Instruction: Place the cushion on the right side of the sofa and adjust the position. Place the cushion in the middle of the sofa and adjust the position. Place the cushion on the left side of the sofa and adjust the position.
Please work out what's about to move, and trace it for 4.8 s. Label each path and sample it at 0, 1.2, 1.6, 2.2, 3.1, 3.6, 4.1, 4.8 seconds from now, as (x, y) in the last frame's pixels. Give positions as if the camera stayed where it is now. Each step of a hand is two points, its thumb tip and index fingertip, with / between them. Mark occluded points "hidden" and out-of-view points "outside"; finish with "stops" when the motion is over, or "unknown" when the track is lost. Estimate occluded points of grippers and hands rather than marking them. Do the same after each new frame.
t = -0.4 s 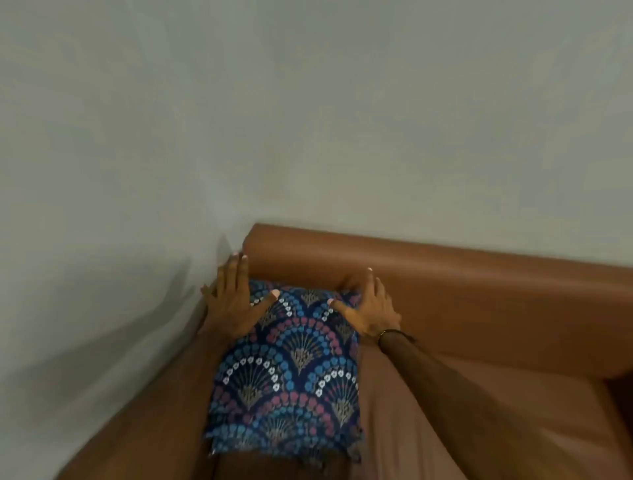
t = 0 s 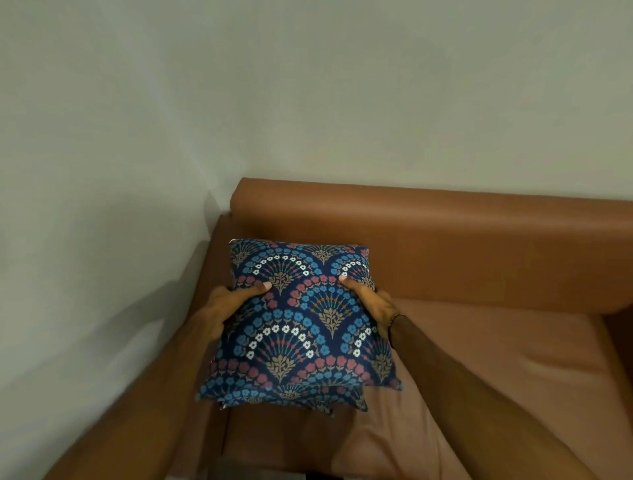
blue floral patterned cushion: (300, 319) outside (624, 307) (603, 308) stops
blue floral patterned cushion: hidden hidden (435, 337) (316, 332) (443, 284) (448, 295) stops
blue floral patterned cushion: hidden hidden hidden hidden (306, 337) (306, 337) (292, 338) (293, 277)
left hand: (273, 286)/(245, 293) (593, 324)/(559, 295) (552, 330)/(519, 301) (308, 292)/(278, 277) (427, 299)/(398, 277) (363, 317)/(339, 299) (289, 313)/(250, 306) (290, 300)/(244, 285)
right hand: (337, 279)/(351, 291) outside unknown

